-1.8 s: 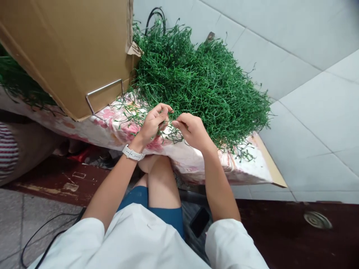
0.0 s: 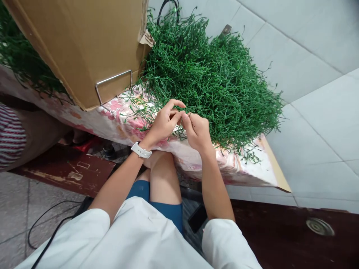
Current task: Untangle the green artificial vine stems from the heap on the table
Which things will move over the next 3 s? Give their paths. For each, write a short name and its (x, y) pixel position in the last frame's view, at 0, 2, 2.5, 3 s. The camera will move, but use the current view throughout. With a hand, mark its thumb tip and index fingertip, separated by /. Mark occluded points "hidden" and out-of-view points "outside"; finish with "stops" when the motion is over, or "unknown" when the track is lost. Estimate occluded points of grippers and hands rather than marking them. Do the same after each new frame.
left hand: (185, 112)/(184, 109) (188, 132)/(182, 130) unknown

